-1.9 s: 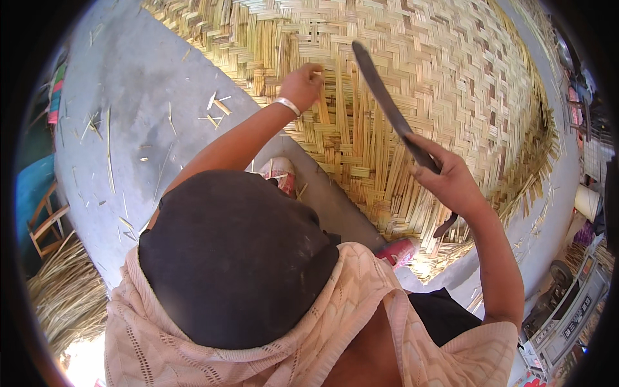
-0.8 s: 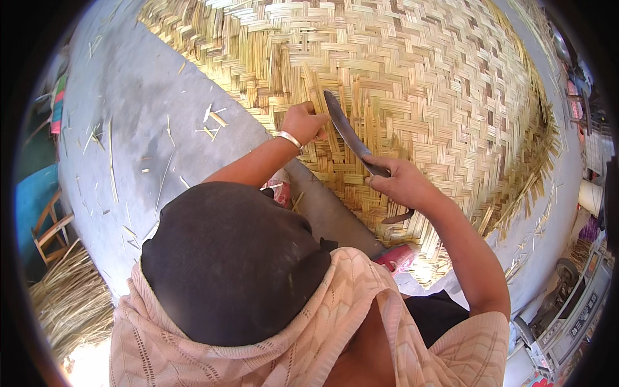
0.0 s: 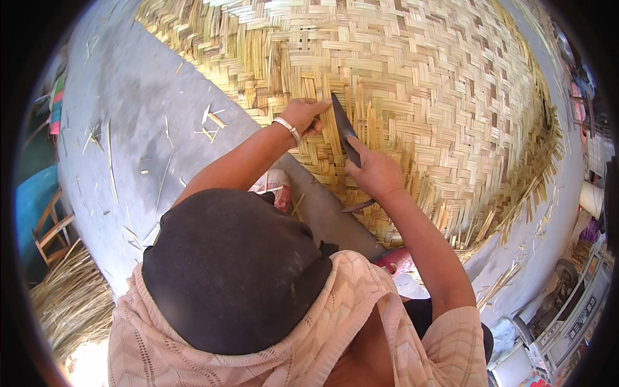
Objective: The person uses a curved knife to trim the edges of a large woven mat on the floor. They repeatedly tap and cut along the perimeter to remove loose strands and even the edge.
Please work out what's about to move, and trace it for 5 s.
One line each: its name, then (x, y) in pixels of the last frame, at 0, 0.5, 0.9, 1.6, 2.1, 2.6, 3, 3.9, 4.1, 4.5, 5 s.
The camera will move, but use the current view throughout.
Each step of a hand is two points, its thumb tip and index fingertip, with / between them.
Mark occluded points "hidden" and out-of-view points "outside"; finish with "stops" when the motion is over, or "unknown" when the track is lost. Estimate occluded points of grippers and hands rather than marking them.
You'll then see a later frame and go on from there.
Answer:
long curved dark knife: (348, 138) (346, 137) (345, 136) (355, 140) outside (244, 43) outside (488, 270) (473, 256) (472, 224) (460, 206)
left hand: (330, 100)/(327, 111) (329, 116)/(321, 123) (330, 115)/(326, 122) (334, 121)/(311, 123) (330, 122)/(318, 123) (329, 127)/(324, 127) (326, 128)/(320, 128) (371, 124)/(367, 118) (402, 209)/(408, 207) (439, 231)/(436, 219) (428, 263)/(423, 254)
right hand: (350, 166)/(352, 140) (351, 168)/(351, 138) (351, 170)/(351, 140) (367, 183)/(364, 153) (350, 83)/(349, 23) (274, 70)/(265, 48) (330, 27)/outside (462, 296)/(481, 285) (455, 280)/(473, 268) (453, 248)/(472, 235) (446, 233)/(457, 214)

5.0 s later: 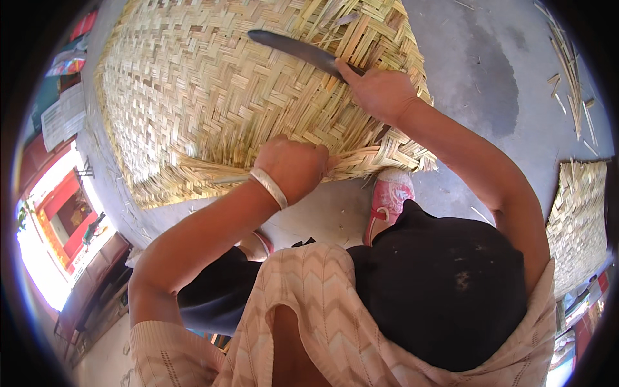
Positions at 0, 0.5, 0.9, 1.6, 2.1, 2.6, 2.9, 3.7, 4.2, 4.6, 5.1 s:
long curved dark knife: (321, 60) (318, 66) (322, 68) (336, 85) (338, 88) (357, 91) (367, 70) (236, 156) (225, 139) (215, 134) (200, 142)
left hand: (333, 163)/(310, 164) (325, 125)/(317, 110) (309, 169)/(331, 147) (324, 162)/(347, 135) (325, 162)/(347, 136) (337, 163)/(357, 137) (340, 152)/(356, 129) (193, 162)/(192, 152) (187, 154)/(186, 143) (203, 157)/(206, 152) (211, 155)/(212, 160)
right hand: (362, 92)/(344, 63) (364, 94)/(340, 67) (370, 94)/(347, 68) (383, 106)/(356, 82) (384, 108)/(357, 87) (391, 106)/(368, 88) (412, 99)/(380, 71) (261, 133)/(236, 142) (244, 120)/(227, 124) (245, 125)/(219, 126) (231, 136)/(198, 135)

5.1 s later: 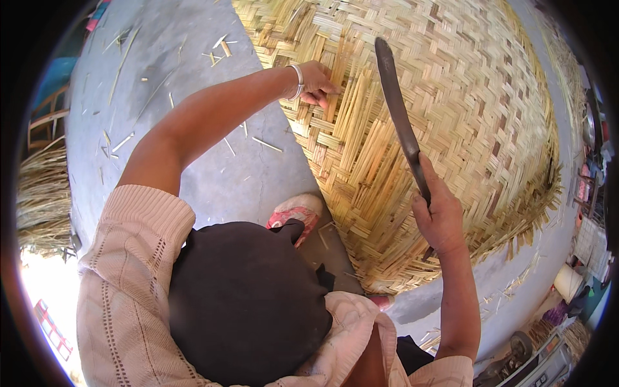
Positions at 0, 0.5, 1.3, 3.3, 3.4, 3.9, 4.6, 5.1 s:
long curved dark knife: (406, 137) (383, 138) (375, 109) (344, 120) (344, 119) (345, 117) (346, 118) (389, 192)
left hand: (341, 93)/(330, 89) (371, 58)/(375, 46) (338, 61)/(334, 58) (340, 77)/(333, 88) (339, 77)/(333, 88) (338, 84)/(331, 92) (341, 96)/(316, 95) (337, 89)/(321, 86)
right hand: (419, 198)/(426, 153) (416, 183)/(408, 148) (394, 139)/(393, 120) (339, 149)/(349, 130) (338, 148)/(348, 129) (335, 148)/(344, 126) (339, 149)/(345, 131) (391, 237)/(395, 204)

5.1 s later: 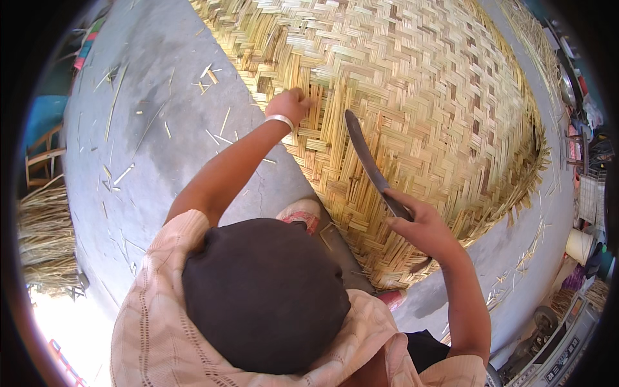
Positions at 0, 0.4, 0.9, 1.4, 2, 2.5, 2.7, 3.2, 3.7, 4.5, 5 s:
long curved dark knife: (377, 180) (383, 167) (341, 173) (355, 159) (340, 148) (337, 137) (338, 136) (338, 140) (393, 189) (357, 168) (347, 151)
left hand: (317, 100)/(302, 100) (333, 103)/(332, 102) (330, 115)/(323, 120) (326, 114)/(326, 118) (330, 98)/(325, 108) (328, 113)/(323, 121) (332, 105)/(323, 113) (330, 120)/(310, 117) (333, 105)/(324, 97) (338, 121)/(331, 128) (339, 124)/(330, 133)
right hand: (387, 220)/(385, 191) (397, 214)/(391, 178) (361, 213)/(350, 183) (364, 172)/(355, 161) (342, 177)/(346, 159) (334, 165)/(340, 146) (336, 166)/(340, 146) (337, 172)/(342, 156) (412, 228)/(399, 198) (363, 195)/(360, 179) (343, 179)/(350, 157)

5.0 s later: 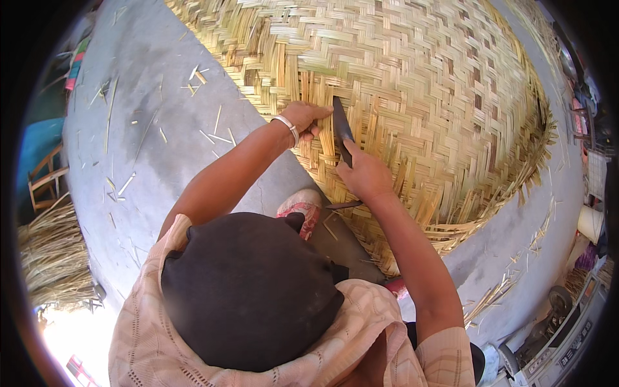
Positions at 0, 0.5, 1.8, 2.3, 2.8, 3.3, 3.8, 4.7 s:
long curved dark knife: (343, 136) (344, 134) (375, 187) (370, 179) (368, 176) (373, 175) (365, 181) (360, 160)
left hand: (332, 109)/(324, 120) (337, 111)/(329, 120) (348, 129)/(347, 134) (342, 128)/(343, 134) (344, 134)/(341, 135) (346, 136)/(341, 137) (341, 126)/(335, 133) (343, 115)/(339, 127)
right hand: (342, 165)/(348, 143) (342, 167)/(348, 143) (394, 229)/(384, 195) (388, 209)/(373, 182) (389, 218)/(377, 184) (396, 220)/(382, 187) (383, 223)/(375, 192) (364, 191)/(366, 172)

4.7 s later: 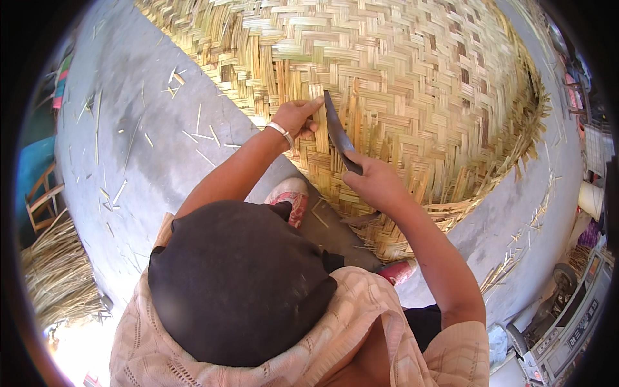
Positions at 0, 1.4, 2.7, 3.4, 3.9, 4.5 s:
long curved dark knife: (342, 143) (384, 199) (355, 164) (349, 151) stops
left hand: (322, 100)/(320, 112) (328, 111)/(306, 114) (332, 106)/(330, 117) (332, 116)/(329, 126) (344, 124)/(328, 135) (341, 132)/(319, 126)
right hand: (348, 175)/(350, 156) (404, 234)/(396, 199) (369, 200)/(367, 180) (348, 184)/(353, 158) (349, 184)/(351, 159) (347, 191)/(349, 167)

